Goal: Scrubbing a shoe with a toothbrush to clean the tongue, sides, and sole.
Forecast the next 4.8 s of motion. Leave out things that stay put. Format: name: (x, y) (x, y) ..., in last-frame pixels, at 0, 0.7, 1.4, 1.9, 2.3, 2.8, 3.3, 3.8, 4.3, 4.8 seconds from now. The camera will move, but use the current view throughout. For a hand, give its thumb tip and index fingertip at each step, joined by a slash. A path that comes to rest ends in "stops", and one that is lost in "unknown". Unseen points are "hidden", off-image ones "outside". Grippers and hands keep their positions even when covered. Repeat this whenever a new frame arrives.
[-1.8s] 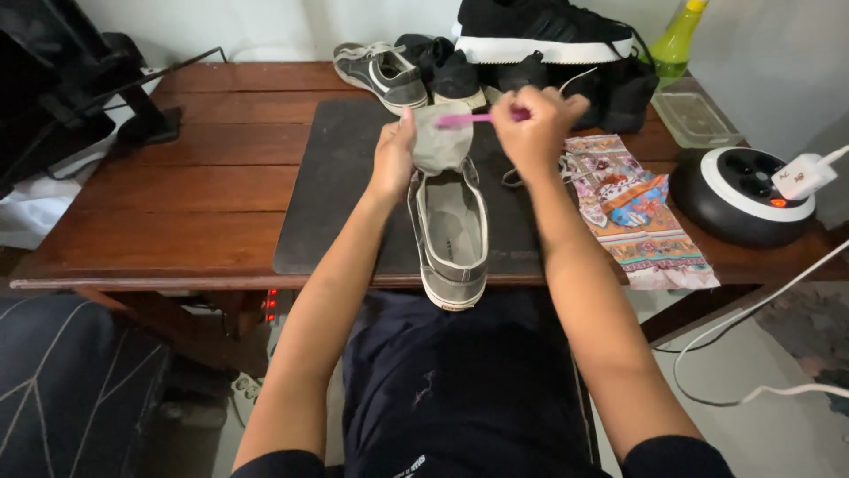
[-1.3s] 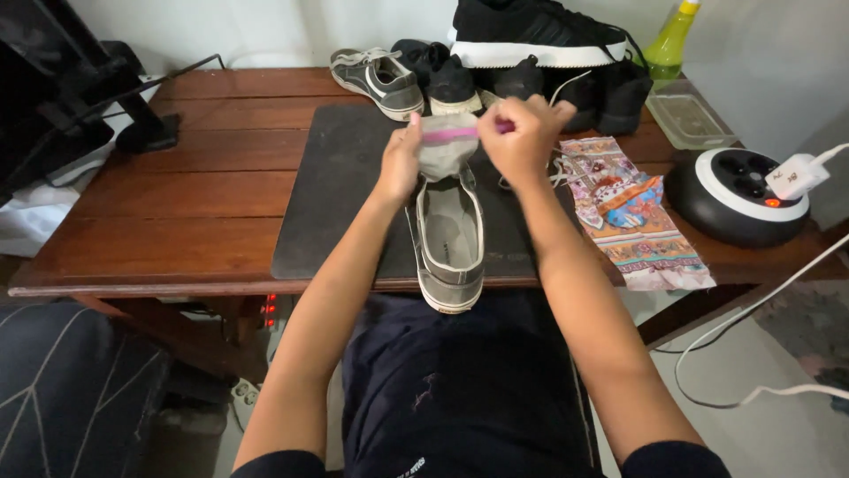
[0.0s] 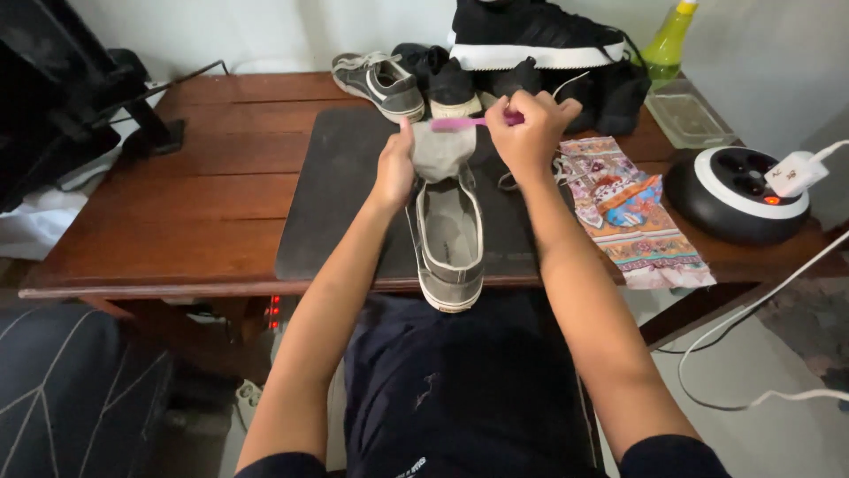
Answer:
pink toothbrush: (478, 122) (470, 125) (463, 134) (464, 137) (478, 141) (463, 153) (463, 147) (459, 148) (470, 135) (479, 132)
left hand: (407, 119)/(423, 142) (405, 122)/(421, 143) (412, 123)/(422, 141) (398, 119)/(414, 137) (392, 121)/(409, 140) (393, 120)/(410, 138) (387, 123)/(405, 141) (388, 124)/(407, 143) (404, 130)/(420, 146) (409, 133)/(419, 154)
right hand: (506, 101)/(513, 121) (497, 106)/(504, 127) (491, 114)/(497, 133) (490, 113)/(495, 133) (501, 118)/(510, 135) (494, 128)/(494, 148) (493, 125)/(495, 144) (488, 124)/(489, 141) (500, 115)/(506, 135) (511, 112)/(517, 130)

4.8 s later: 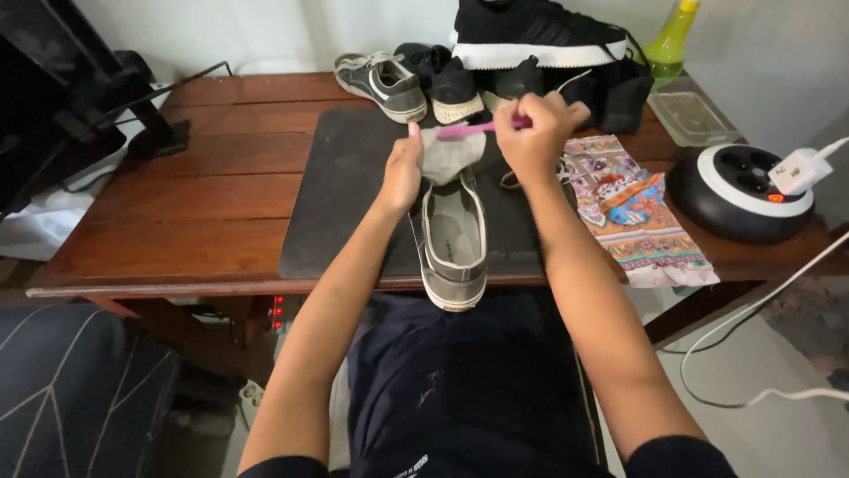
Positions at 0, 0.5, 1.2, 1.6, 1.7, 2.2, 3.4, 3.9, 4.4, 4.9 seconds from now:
pink toothbrush: (484, 127) (478, 128) (484, 131) (485, 127) (460, 146) (473, 134) (483, 129) (472, 137) (472, 134) (469, 142)
left hand: (414, 128)/(424, 150) (410, 125)/(423, 147) (400, 113)/(397, 155) (410, 115)/(430, 144) (428, 125)/(437, 134) (418, 114)/(428, 128) (413, 119)/(431, 134) stops
right hand: (516, 107)/(523, 126) (508, 107)/(512, 126) (516, 101)/(521, 129) (508, 107)/(510, 124) (486, 115)/(492, 137) (499, 107)/(502, 125) (517, 102)/(520, 127) (498, 114)/(500, 130) (499, 109)/(499, 126) (501, 116)/(505, 138)

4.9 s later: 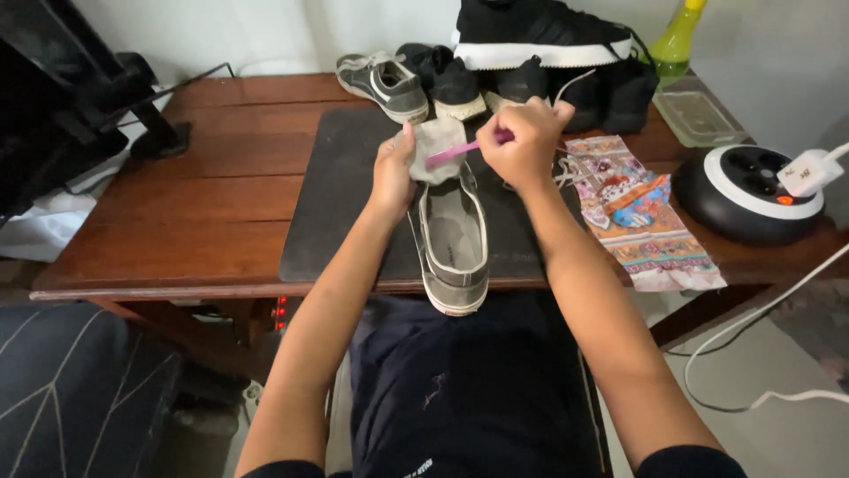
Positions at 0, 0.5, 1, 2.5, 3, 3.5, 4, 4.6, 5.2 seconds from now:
left hand: (409, 124)/(432, 139) (403, 122)/(422, 171) (403, 133)/(424, 152) (403, 128)/(406, 170) (405, 129)/(403, 172) (405, 131)/(407, 173) (404, 128)/(403, 170) (402, 127)/(397, 164) (396, 125)/(412, 165)
right hand: (502, 119)/(506, 142) (494, 119)/(496, 141) (501, 112)/(504, 133) (495, 112)/(497, 130) (500, 115)/(498, 131) (503, 112)/(505, 135) (501, 111)/(498, 127) (497, 121)/(495, 137) (485, 127)/(487, 142)

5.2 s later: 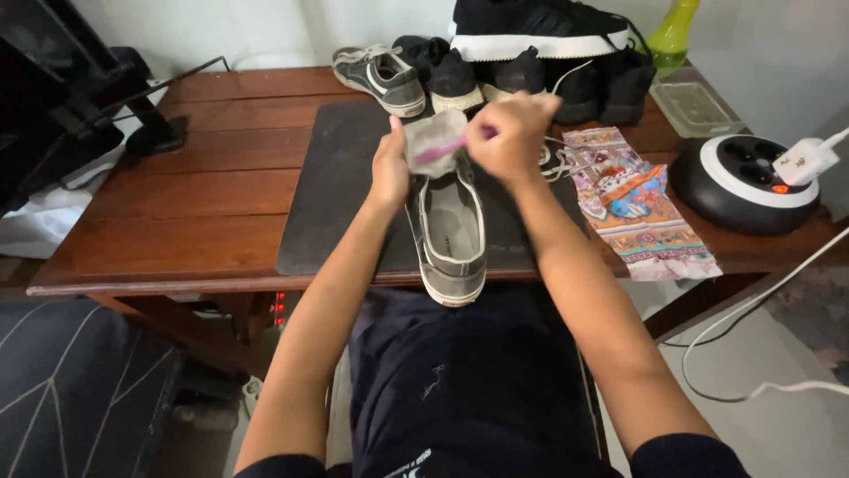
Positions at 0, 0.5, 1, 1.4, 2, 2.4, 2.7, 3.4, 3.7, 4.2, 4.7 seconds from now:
pink toothbrush: (456, 145) (477, 135) (468, 138) (453, 145) (463, 140) (449, 145) (455, 143) (462, 140) (477, 133) (446, 145) (474, 133)
left hand: (393, 117)/(409, 157) (388, 116)/(401, 158) (382, 116)/(415, 144) (380, 116)/(399, 158) (381, 115)/(414, 151) (378, 114)/(403, 151) (378, 114)/(422, 132) (378, 116)/(421, 135) (380, 114)/(423, 134) (376, 115)/(403, 152) (420, 126)/(431, 129)
right hand: (482, 118)/(483, 133) (506, 109)/(504, 126) (492, 113)/(492, 128) (482, 116)/(487, 139) (488, 111)/(486, 127) (479, 114)/(482, 139) (481, 116)/(479, 131) (487, 114)/(489, 129) (505, 107)/(502, 123) (475, 116)/(481, 139) (475, 109)/(504, 132)

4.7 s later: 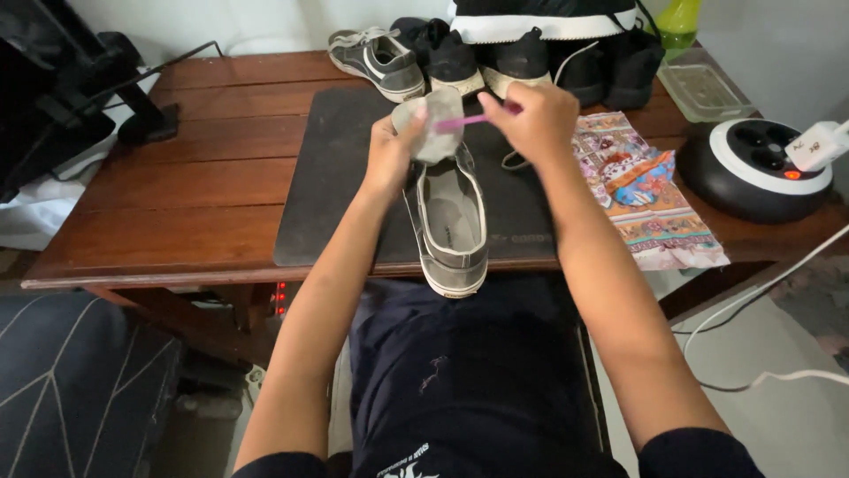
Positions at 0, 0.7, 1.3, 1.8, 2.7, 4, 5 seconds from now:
pink toothbrush: (479, 118) (476, 110) (474, 106) (455, 107) (481, 110) (491, 117) (489, 113)
left hand: (423, 110)/(435, 113) (398, 107)/(412, 103) (395, 106)/(410, 104) (400, 107)/(417, 107) (413, 102)/(434, 128) (412, 108)/(426, 133) (386, 97)/(404, 132)
right hand: (480, 93)/(511, 116) (484, 88)/(522, 120) (486, 84)/(523, 118) (464, 87)/(492, 124) (498, 81)/(528, 119) (525, 96)/(540, 122) (520, 91)/(532, 121)

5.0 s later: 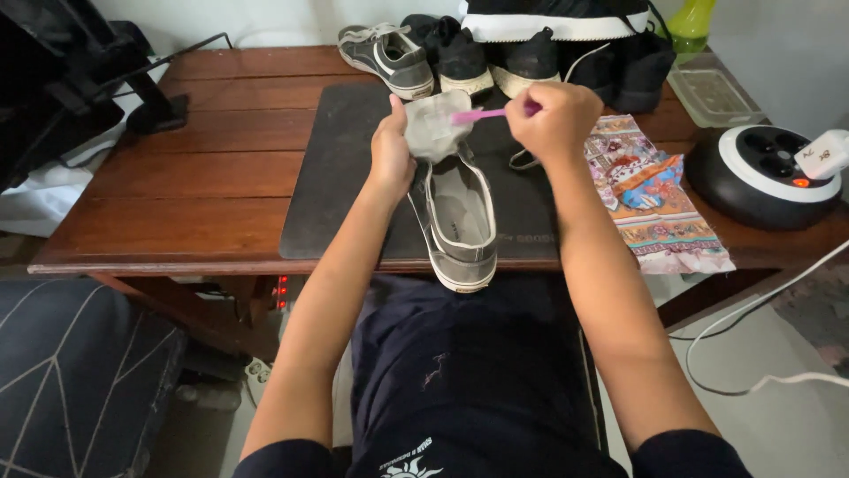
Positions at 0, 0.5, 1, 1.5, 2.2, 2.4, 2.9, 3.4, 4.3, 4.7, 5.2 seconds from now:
pink toothbrush: (496, 113) (467, 125) (498, 111) (467, 121) (463, 124) (491, 112) (464, 121) (493, 117) (466, 129) (482, 122) (475, 120)
left hand: (394, 96)/(411, 130) (388, 95)/(409, 118) (388, 95)/(399, 126) (393, 95)/(402, 130) (412, 99)/(429, 124) (416, 100)/(432, 128) (405, 100)/(428, 124) (413, 100)/(446, 136) (407, 101)/(426, 125) stops
right hand: (527, 91)/(540, 122) (499, 100)/(513, 127) (537, 91)/(548, 122) (501, 100)/(506, 126) (495, 102)/(505, 128) (532, 96)/(536, 125) (502, 99)/(507, 127) (527, 96)/(535, 125) (498, 104)/(508, 129) (518, 105)/(520, 126) (510, 105)/(512, 123)

